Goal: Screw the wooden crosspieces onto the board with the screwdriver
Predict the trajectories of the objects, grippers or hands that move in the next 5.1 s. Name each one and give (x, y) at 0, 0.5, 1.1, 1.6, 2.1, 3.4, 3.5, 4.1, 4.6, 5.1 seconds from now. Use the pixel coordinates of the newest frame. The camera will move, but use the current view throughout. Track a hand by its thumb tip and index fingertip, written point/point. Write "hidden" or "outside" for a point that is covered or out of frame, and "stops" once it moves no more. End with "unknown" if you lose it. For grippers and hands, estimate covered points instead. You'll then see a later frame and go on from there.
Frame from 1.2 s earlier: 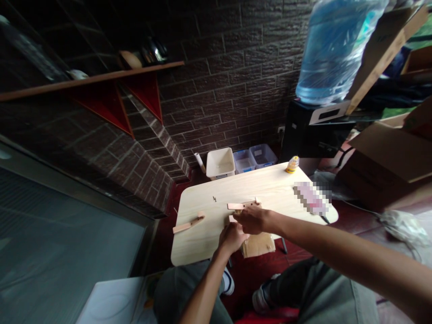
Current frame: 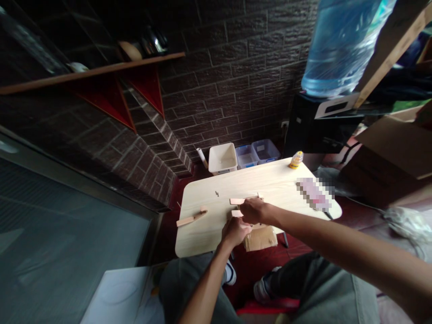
right hand: (245, 217)/(246, 213) (250, 220)/(246, 215) (245, 218)/(245, 214) (245, 222)/(242, 217) (243, 220)/(243, 208) (250, 217)/(249, 217) (248, 219)/(244, 213) (242, 216)/(242, 213) (242, 220)/(237, 217) (244, 222)/(238, 217)

